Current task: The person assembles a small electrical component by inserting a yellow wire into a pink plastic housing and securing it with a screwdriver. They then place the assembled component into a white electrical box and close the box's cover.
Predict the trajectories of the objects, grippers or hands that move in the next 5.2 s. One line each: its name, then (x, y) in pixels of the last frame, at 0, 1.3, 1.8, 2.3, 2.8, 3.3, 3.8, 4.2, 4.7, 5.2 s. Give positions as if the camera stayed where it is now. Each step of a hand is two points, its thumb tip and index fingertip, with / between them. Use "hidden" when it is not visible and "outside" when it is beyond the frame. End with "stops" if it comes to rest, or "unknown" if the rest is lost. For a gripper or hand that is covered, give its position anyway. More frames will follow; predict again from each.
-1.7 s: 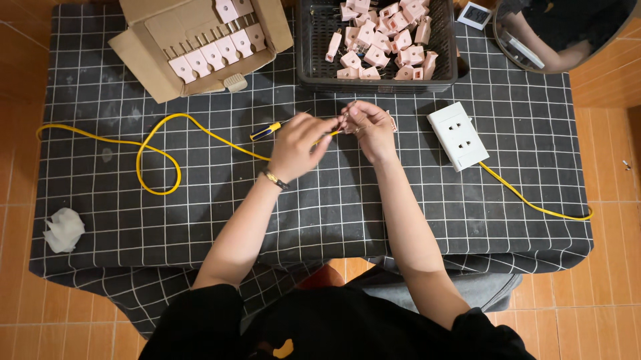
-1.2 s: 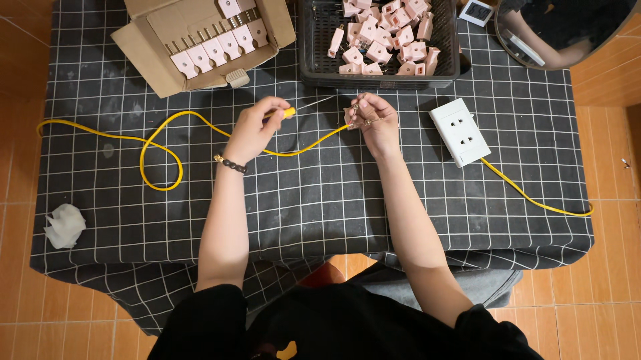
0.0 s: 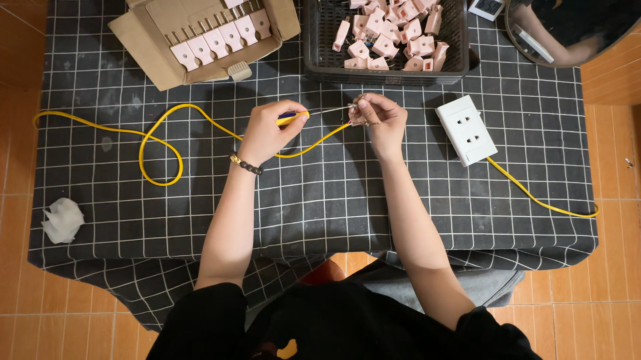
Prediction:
yellow and blue screwdriver: (302, 115) (302, 111) (304, 113) (305, 111) (305, 115) (310, 111) (283, 106) stops
pink plug housing base: hidden hidden hidden hidden hidden hidden hidden hidden (394, 112) (375, 108)
left hand: (305, 117)/(306, 110) (303, 115)/(305, 106) (305, 112)/(306, 106) (305, 114)/(307, 103) (298, 107)/(300, 91) (310, 111)/(320, 100) (336, 137)/(337, 127) (337, 133)/(341, 126) (332, 126)/(337, 120) (332, 129)/(338, 122)
right hand: (355, 101)/(356, 97) (358, 99)/(358, 94) (352, 103)/(353, 99) (352, 102)/(353, 98) (353, 102)/(355, 98) (358, 99)/(359, 96) (359, 99)/(358, 98) (366, 96)/(363, 94) (387, 118)/(405, 102) (368, 110)/(365, 95)

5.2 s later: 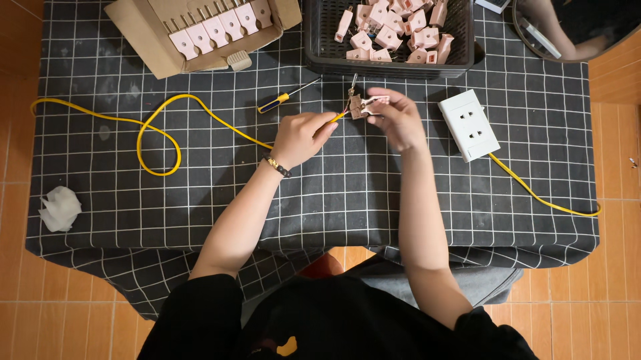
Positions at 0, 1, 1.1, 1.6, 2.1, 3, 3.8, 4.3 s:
yellow cable: (187, 96) (192, 102) (192, 102) (194, 103) (198, 104) (199, 108) stops
pink plug housing base: (378, 101) (354, 97) (354, 97) (354, 101) (356, 101) (337, 126) (332, 140) (338, 125)
left hand: (333, 122)/(339, 115) (334, 125)/(347, 109) (333, 125)/(346, 110) (340, 131)/(350, 115) (341, 134)/(353, 120) (323, 115)/(329, 109) (325, 119)/(326, 123) (338, 128)/(342, 101)
right hand: (371, 103)/(368, 88) (351, 104)/(347, 87) (351, 102)/(347, 87) (354, 95)/(344, 93) (363, 94)/(351, 88) (339, 113)/(327, 122) (329, 136)/(319, 140) (331, 116)/(327, 118)

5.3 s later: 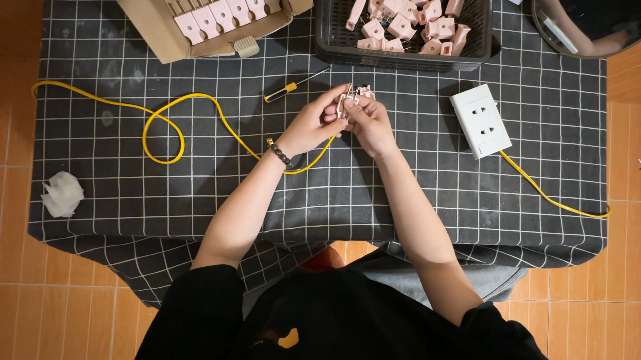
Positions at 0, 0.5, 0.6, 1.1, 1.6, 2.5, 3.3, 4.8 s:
pink plug housing base: (347, 106) (339, 115) (340, 114) (330, 131) (329, 130) (329, 128) (328, 126) (340, 108)
pink plug housing cover: (367, 94) (367, 94) (367, 94) (367, 94) (368, 102) (362, 95) (342, 103) (342, 101)
left hand: (350, 122)/(353, 79) (325, 87)/(340, 72) (328, 88)/(341, 72) (340, 109)/(358, 76) (354, 122)/(362, 90) (367, 128)/(366, 107) (351, 112)/(348, 98) (342, 107)/(345, 105)
right hand: (340, 97)/(333, 101) (332, 107)/(324, 102) (331, 105)/(322, 101) (321, 121)/(309, 118) (321, 119)/(309, 118) (321, 117)/(311, 119) (322, 117)/(314, 124) (335, 99)/(327, 94)

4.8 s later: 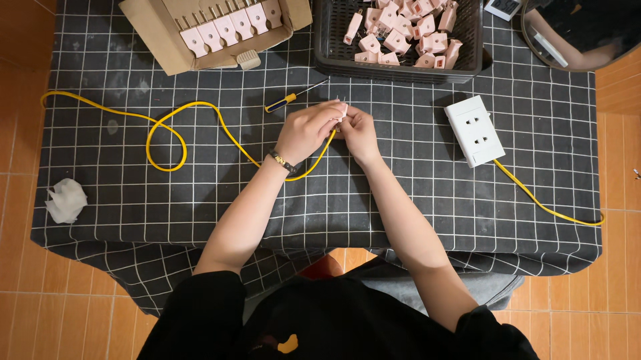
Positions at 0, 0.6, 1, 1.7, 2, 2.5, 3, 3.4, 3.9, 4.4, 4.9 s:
pink plug housing base: (339, 117) (337, 120) (342, 117) (334, 127) (297, 173) (291, 184) (290, 191) (294, 181) (297, 176) (341, 107) (334, 108)
pink plug housing cover: (340, 111) (338, 113) (343, 112) (334, 124) (297, 172) (291, 182) (289, 190) (293, 180) (296, 175) (341, 105) (333, 107)
left hand: (339, 116)/(343, 114) (336, 127)/(339, 119) (337, 127)/(344, 115) (329, 106)/(331, 130) (345, 112)/(347, 105) (347, 120)/(343, 117) (347, 126)/(350, 117) (349, 124)/(343, 121) (318, 96)/(312, 97) (326, 103)/(328, 97) (332, 109)/(333, 106)
right hand: (333, 109)/(326, 104) (336, 118)/(325, 103) (330, 116)/(328, 99) (324, 135)/(323, 122) (290, 189)/(291, 171) (290, 199)/(290, 190) (291, 207)/(287, 199) (294, 193)/(288, 186) (297, 187)/(288, 178) (331, 106)/(333, 103) (322, 114)/(327, 105)

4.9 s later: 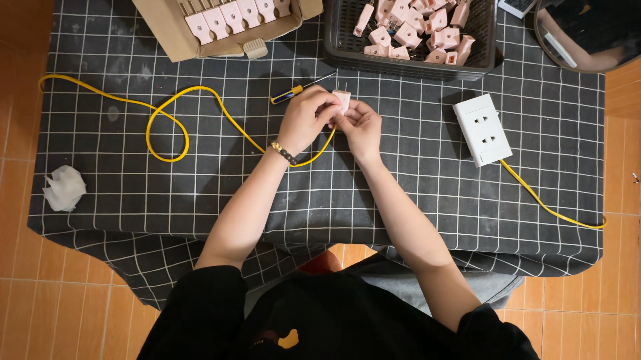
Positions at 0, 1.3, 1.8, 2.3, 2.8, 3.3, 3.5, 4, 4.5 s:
yellow and blue screwdriver: (296, 90) (309, 94) (335, 97) (335, 103) (341, 104) (341, 102) (337, 102) (339, 101) (333, 102)
pink plug housing base: (342, 102) (376, 89) (384, 86) (385, 86) (384, 86) stops
pink plug housing cover: (340, 101) (376, 87) (384, 84) (384, 85) (382, 85) (379, 91) stops
left hand: (341, 103)/(342, 100) (301, 99)/(307, 82) (327, 100)/(329, 92) (333, 107)/(334, 100) (333, 108)/(336, 100) (331, 103)/(334, 95) (330, 100)/(330, 96) (331, 102)/(328, 89) (329, 98)/(332, 88)
right hand: (330, 108)/(335, 98) (365, 96)/(369, 89) (373, 91)/(378, 86) (374, 91)/(379, 87) (371, 92)/(376, 90) (373, 94)/(385, 91) stops

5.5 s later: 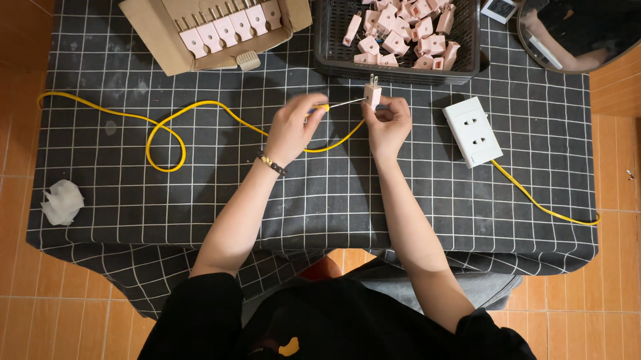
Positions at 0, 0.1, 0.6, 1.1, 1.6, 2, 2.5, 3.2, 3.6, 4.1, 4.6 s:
yellow and blue screwdriver: (324, 108) (322, 109) (324, 111) (324, 110) (324, 107) (327, 114) (324, 115) (328, 117) (271, 101) (288, 68) (288, 68)
pink plug housing base: (376, 97) (374, 98) (373, 98) (375, 97) (373, 99) (380, 95) (375, 101) (372, 101) (386, 99) (401, 103) (363, 123)
pink plug housing cover: (370, 96) (368, 97) (368, 96) (370, 96) (368, 98) (375, 94) (370, 101) (367, 101) (386, 97) (400, 102) (362, 122)
left hand: (322, 109)/(326, 97) (321, 110)/(327, 106) (323, 112)/(324, 100) (318, 107)/(322, 87) (321, 107)/(330, 94) (323, 109)/(326, 95) (325, 113)/(333, 104) (329, 124)/(341, 113) (289, 98)/(286, 90) (378, 180)/(391, 170) (357, 143)/(366, 127)
right hand: (364, 100)/(377, 93) (363, 101)/(376, 93) (362, 101)/(376, 93) (363, 100)/(377, 93) (361, 102)/(374, 95) (371, 100)/(382, 95) (368, 108)/(378, 103) (364, 109)/(374, 100) (372, 102)/(379, 90) (400, 100)/(397, 71) (365, 104)/(356, 133)

